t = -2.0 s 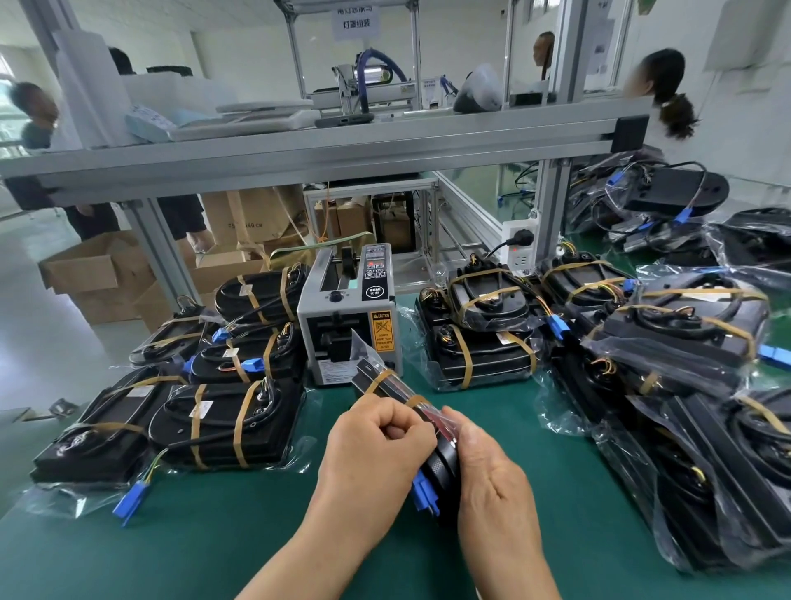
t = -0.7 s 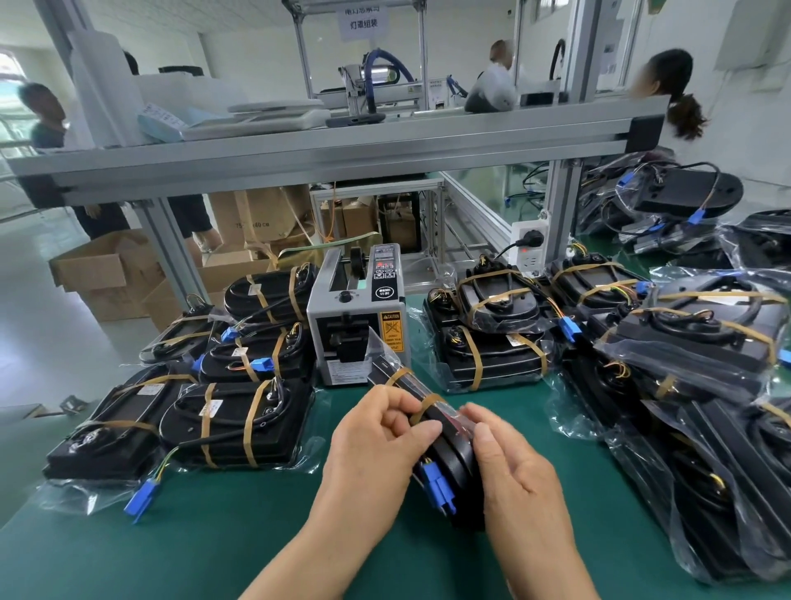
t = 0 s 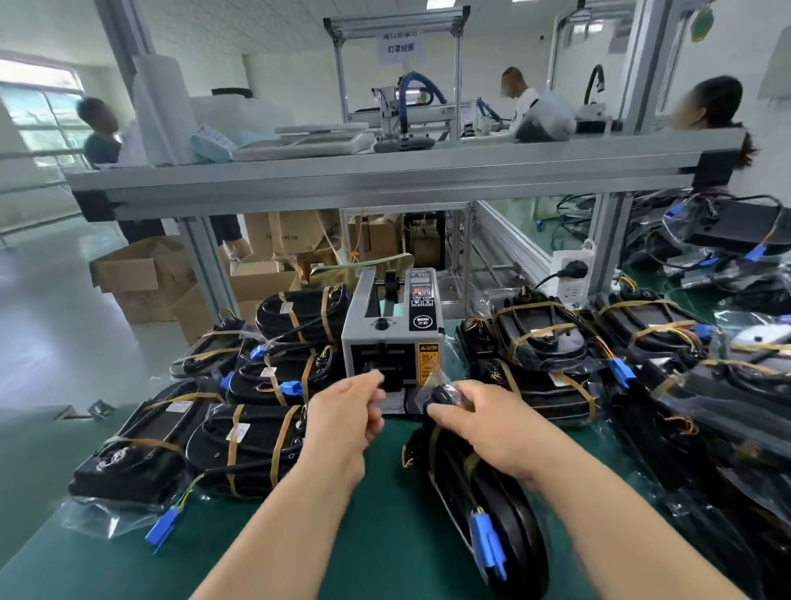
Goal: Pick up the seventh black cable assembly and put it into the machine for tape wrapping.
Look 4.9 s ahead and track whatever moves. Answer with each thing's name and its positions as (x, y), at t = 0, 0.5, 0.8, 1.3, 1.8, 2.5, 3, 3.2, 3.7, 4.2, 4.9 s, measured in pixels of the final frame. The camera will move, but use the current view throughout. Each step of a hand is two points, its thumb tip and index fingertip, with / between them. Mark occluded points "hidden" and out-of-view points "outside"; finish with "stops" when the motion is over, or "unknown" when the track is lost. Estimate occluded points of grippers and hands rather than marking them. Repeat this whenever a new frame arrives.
black cable assembly with blue connector: (480, 495) (480, 494) (481, 494) (481, 494) (482, 495) (477, 496) (497, 489) (486, 466) (495, 481) (495, 489) (496, 494)
left hand: (380, 377)/(386, 382) (382, 362)/(380, 367) (425, 372)/(420, 388) (444, 387)/(439, 397) (445, 389)/(440, 398) (452, 400)/(439, 392) (383, 371)/(391, 381) (383, 363)/(386, 372) (386, 359)/(379, 362) (471, 402)/(469, 419) (470, 414)/(462, 429)
right hand: (424, 404)/(437, 406) (426, 402)/(441, 417) (425, 407)/(453, 426) (424, 409)/(458, 423) (422, 407)/(462, 423) (413, 418)/(429, 414) (446, 430)/(458, 418) (462, 419)/(469, 388) (467, 487)/(497, 430) (473, 507)/(493, 428) (467, 529)/(482, 434)

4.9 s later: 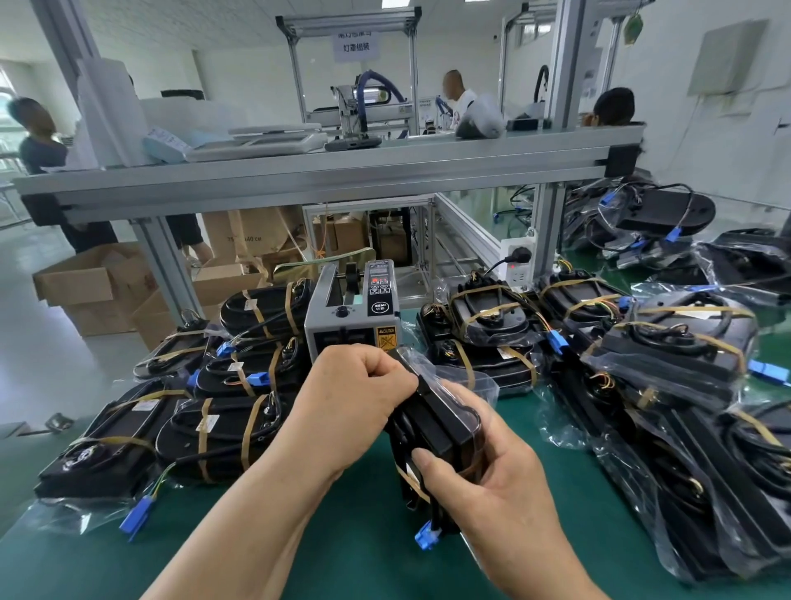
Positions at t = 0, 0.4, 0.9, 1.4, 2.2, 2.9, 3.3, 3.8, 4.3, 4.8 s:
black cable assembly with blue connector: (436, 439) (436, 439) (435, 441) (441, 443) (403, 440) (418, 441) (417, 438) (427, 441) stops
left hand: (415, 377)/(408, 390) (415, 381)/(408, 389) (439, 391)/(398, 393) (411, 364)/(395, 362) (428, 468)/(418, 434) (350, 365)/(357, 369) (349, 346)/(348, 350) (428, 413)/(421, 425) (432, 429)/(430, 445) (432, 431)/(427, 445)
right hand: (413, 470)/(422, 390) (412, 472)/(421, 389) (416, 477)/(421, 396) (427, 478)/(437, 394) (417, 505)/(429, 457) (445, 473)/(444, 443) (435, 466)/(442, 446) (443, 474)/(442, 449) stops

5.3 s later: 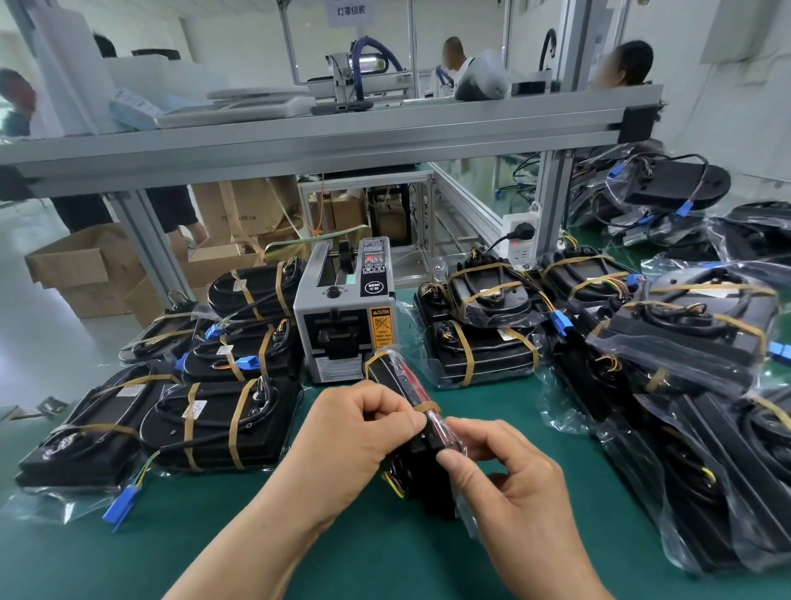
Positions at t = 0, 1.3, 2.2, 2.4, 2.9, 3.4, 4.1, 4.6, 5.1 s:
left hand: (426, 416)/(416, 427) (434, 421)/(424, 436) (449, 444)/(424, 411) (426, 427)/(415, 416) (428, 429)/(404, 420) (371, 360)/(369, 369) (342, 322)/(337, 326) (392, 354)/(392, 362) (395, 356)/(389, 366)
right hand: (436, 462)/(436, 436) (435, 459)/(438, 434) (445, 457)/(444, 431) (441, 462)/(438, 435) (373, 363)/(399, 359) (403, 339)/(413, 357) stops

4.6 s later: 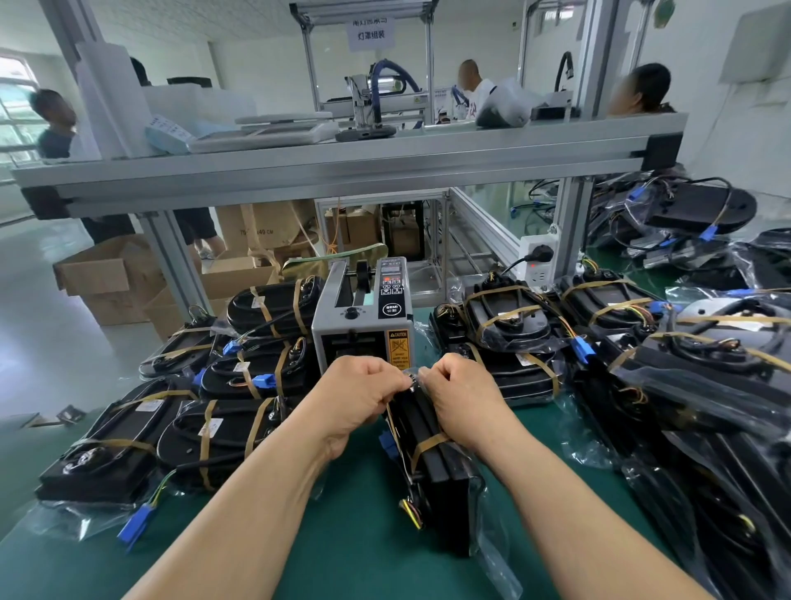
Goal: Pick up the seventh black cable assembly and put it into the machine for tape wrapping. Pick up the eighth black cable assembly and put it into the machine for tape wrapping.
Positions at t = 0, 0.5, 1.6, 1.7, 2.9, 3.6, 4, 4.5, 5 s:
black cable assembly with blue connector: (433, 460) (432, 460) (437, 457) (440, 457) (256, 388) (167, 309) (193, 320) (188, 318) (184, 326)
left hand: (410, 380)/(410, 388) (413, 382)/(407, 393) (416, 364)/(405, 376) (417, 370)/(408, 375) (204, 437)/(214, 411) (142, 310)/(135, 320) (182, 319)/(176, 326) (170, 315)/(136, 319) (440, 396)/(445, 379)
right hand: (419, 365)/(428, 387) (420, 364)/(427, 387) (422, 360)/(429, 381) (424, 360)/(432, 380) (298, 329)/(298, 281) (192, 371)/(209, 339) (218, 372)/(225, 343) (218, 359)/(231, 329) (454, 417)/(445, 380)

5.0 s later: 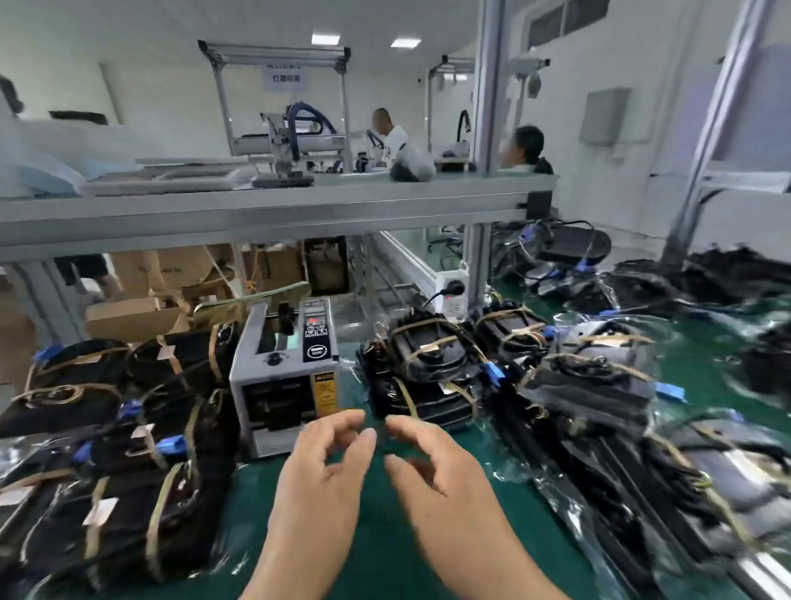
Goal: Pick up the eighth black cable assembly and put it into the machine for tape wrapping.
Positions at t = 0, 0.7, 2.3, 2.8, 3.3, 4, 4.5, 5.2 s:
black cable assembly with blue connector: (602, 365) (597, 360) (350, 564) (330, 535) (360, 527) (390, 494) (388, 494) (382, 500)
left hand: (370, 437)/(374, 419) (565, 320)/(518, 353) (292, 586)/(272, 514) (333, 479)/(343, 454) (236, 366)/(255, 378) (285, 401)/(281, 403) (276, 399)/(266, 402) (280, 394)/(273, 396)
right hand: (384, 456)/(373, 421) (632, 338)/(646, 320) (346, 576)/(335, 483) unknown

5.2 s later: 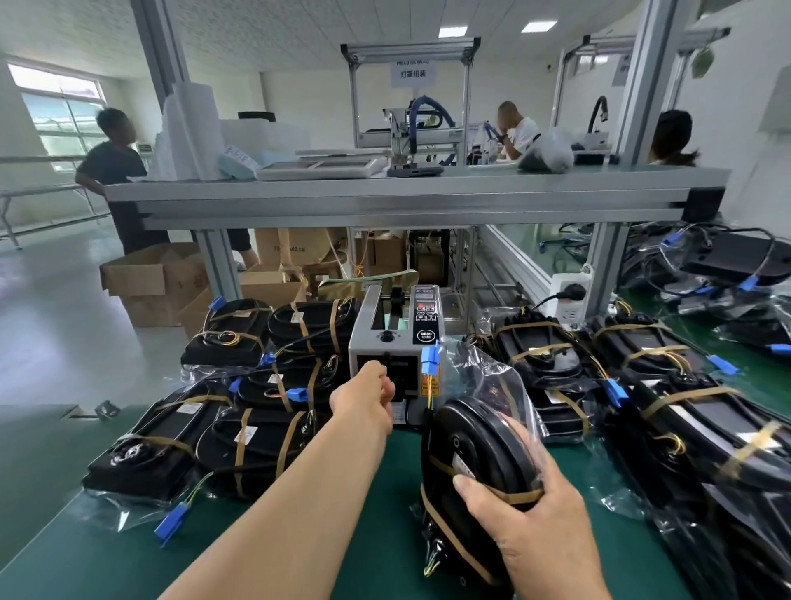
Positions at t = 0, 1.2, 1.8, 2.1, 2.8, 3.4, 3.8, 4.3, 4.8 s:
black cable assembly with blue connector: (482, 489) (464, 504) (463, 509) (459, 508) (451, 500) (447, 501) (444, 509) (468, 531) (466, 522)
left hand: (388, 370)/(382, 370) (461, 413)/(458, 425) (452, 423)/(437, 401) (433, 405)/(436, 402) (419, 412)/(422, 395) (426, 448)/(432, 430) (460, 507)/(457, 444) (472, 527)/(477, 522) (468, 544)/(477, 524)
right hand: (449, 496)/(478, 423) (436, 515)/(453, 433) (430, 525)/(450, 437) (424, 527)/(440, 432) (412, 534)/(435, 442) (421, 550)/(456, 439) (479, 520)/(470, 447) (512, 478)/(472, 469) (469, 573)/(470, 484)

